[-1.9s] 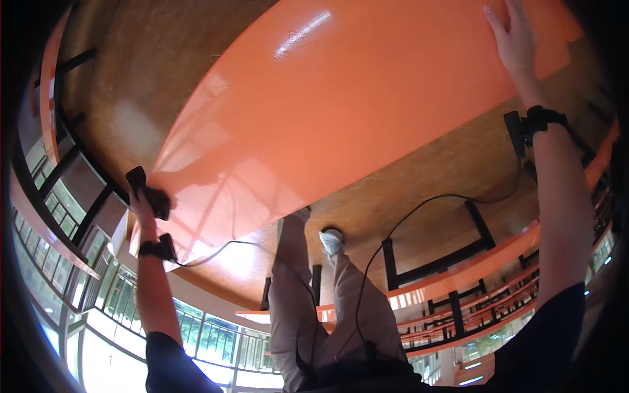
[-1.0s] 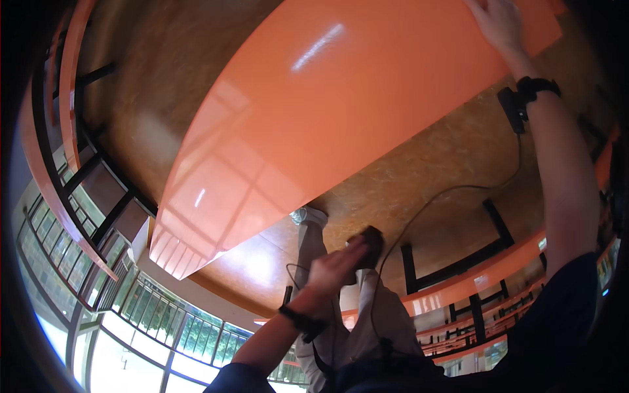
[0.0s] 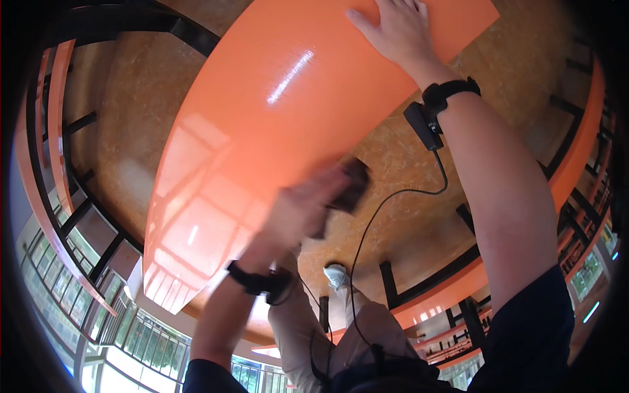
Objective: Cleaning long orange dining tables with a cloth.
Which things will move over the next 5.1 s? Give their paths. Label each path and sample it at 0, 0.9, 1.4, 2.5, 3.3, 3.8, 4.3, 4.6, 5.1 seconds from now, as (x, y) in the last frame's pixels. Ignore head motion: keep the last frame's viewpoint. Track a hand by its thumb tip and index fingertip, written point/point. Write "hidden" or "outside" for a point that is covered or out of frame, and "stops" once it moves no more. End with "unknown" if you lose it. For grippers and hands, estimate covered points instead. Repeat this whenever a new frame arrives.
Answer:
dark brown cleaning cloth: (342, 192) (223, 36) (270, 23) (407, 78) (415, 62) outside outside (443, 27) outside
left hand: (319, 194)/(334, 171) (220, 19)/outside (250, 12)/outside (400, 101)/(415, 76) (398, 90)/(417, 63) outside (396, 9)/outside (437, 43)/(429, 13) outside
right hand: (357, 12)/outside (355, 16)/outside (354, 21)/outside outside unknown

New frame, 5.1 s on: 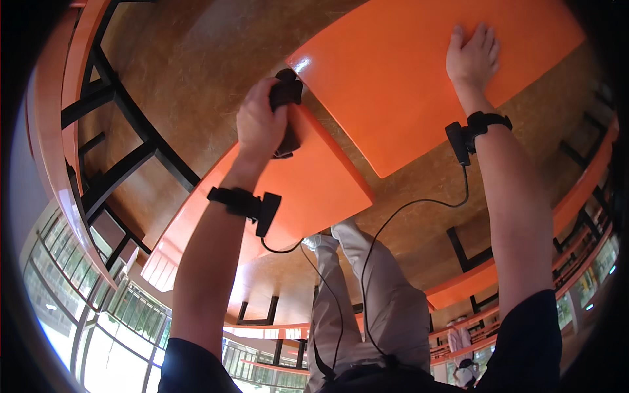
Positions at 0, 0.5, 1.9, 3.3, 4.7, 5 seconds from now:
dark brown cleaning cloth: (286, 106) (377, 214) (281, 56) (399, 114) (425, 91) (378, 43)
left hand: (276, 103)/(272, 83) (363, 234)/(378, 217) (276, 62)/(268, 39) (371, 111)/(376, 90) (417, 99)/(414, 81) (368, 52)/(363, 33)
right hand: (457, 29)/(483, 22) (455, 28)/(482, 21) (453, 29)/(485, 26) (516, 22)/(520, 25) (529, 15)/outside (526, 18)/outside

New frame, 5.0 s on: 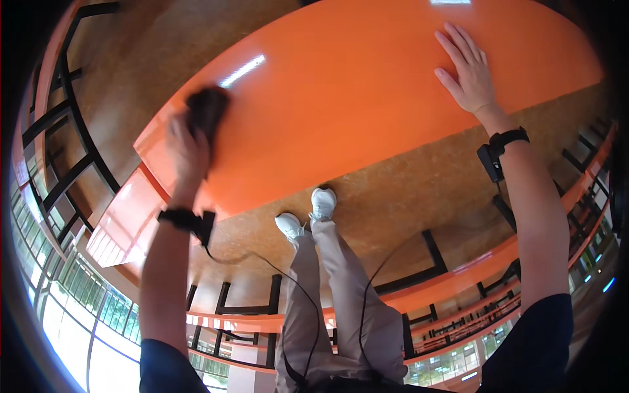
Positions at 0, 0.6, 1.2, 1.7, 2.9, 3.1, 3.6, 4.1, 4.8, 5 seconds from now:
dark brown cleaning cloth: (205, 118) (247, 180) (274, 167) (269, 30) (363, 141) (332, 23) (381, 66) (394, 118) outside outside
left hand: (194, 128)/(189, 112) (237, 187)/(236, 174) (266, 174)/(260, 159) (258, 33)/(255, 17) (346, 149)/(356, 133) (327, 10)/outside (370, 76)/(376, 59) (386, 126)/(392, 107) outside (387, 8)/outside
right hand: (439, 66)/(438, 33) (442, 67)/(442, 33) (427, 70)/(431, 34) (427, 69)/(431, 33) (438, 79)/(442, 40) (431, 70)/(437, 30) (432, 61)/(432, 36) (524, 27)/(529, 9) (518, 30)/(528, 16) (517, 34)/(529, 19)

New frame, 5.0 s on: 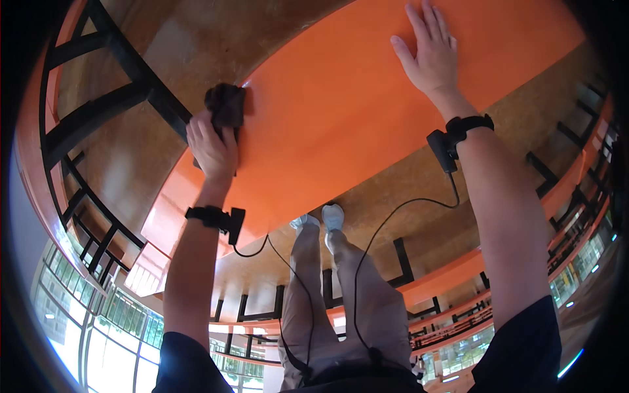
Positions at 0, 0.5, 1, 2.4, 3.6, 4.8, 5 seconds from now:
dark brown cleaning cloth: (225, 111) (325, 197) (295, 120) (358, 106) (321, 58) (315, 157) (362, 130)
left hand: (224, 122)/(213, 108) (313, 206)/(316, 192) (292, 142)/(283, 122) (360, 123)/(344, 105) (329, 55)/(302, 55) (301, 148)/(285, 153) (351, 117)/(344, 121)
right hand: (401, 40)/(418, 6) (393, 39)/(407, 6) (403, 35)/(418, 2) (395, 35)/(404, 9) (481, 114)/(469, 110) (429, 137)/(425, 126) (395, 145)/(393, 115)

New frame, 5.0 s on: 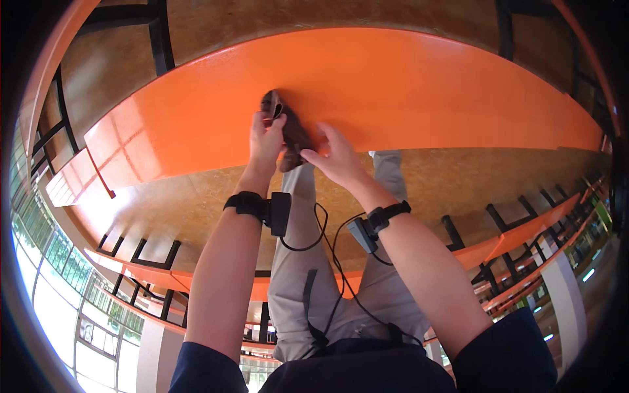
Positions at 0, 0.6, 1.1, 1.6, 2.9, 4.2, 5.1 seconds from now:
dark brown cleaning cloth: (288, 130) (357, 121) (473, 144) (319, 127) (389, 144) (439, 74) (488, 89)
left hand: (284, 115)/(278, 117) (221, 160)/(224, 162) (309, 165)/(311, 165) (267, 162)/(269, 161) (259, 135)/(243, 126) (269, 147)/(258, 143) (257, 128)/(239, 105)
right hand: (305, 151)/(317, 129) (365, 136)/(374, 124) (466, 148)/(474, 148) (332, 139)/(336, 128) (398, 162)/(401, 145) (434, 78)/(438, 75) (491, 93)/(495, 89)

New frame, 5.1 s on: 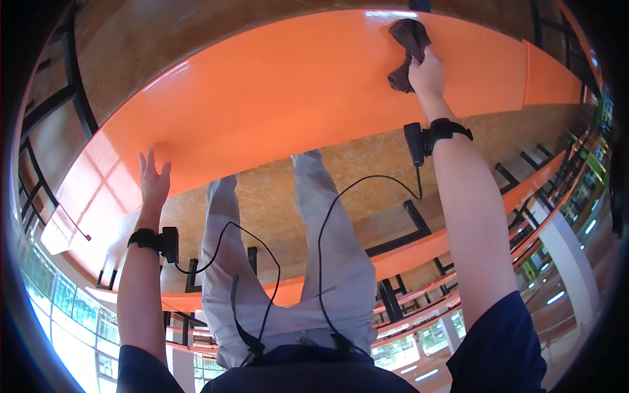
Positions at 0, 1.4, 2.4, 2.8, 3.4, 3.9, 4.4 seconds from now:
dark brown cleaning cloth: (408, 51) (406, 36) (347, 74) (236, 143) (424, 101) (446, 73) (364, 49)
left hand: (168, 163)/(151, 146) (286, 74)/(279, 57) (234, 152)/(229, 150) (208, 147)/(207, 142) (279, 101)/(272, 100) (366, 82)/(354, 80) (292, 94)/(282, 95)
right hand: (413, 56)/(418, 49) (413, 47)/(418, 38) (350, 101)/(358, 85) (253, 165)/(249, 146) (430, 115)/(443, 94) (439, 86)/(452, 75) (381, 61)/(372, 42)

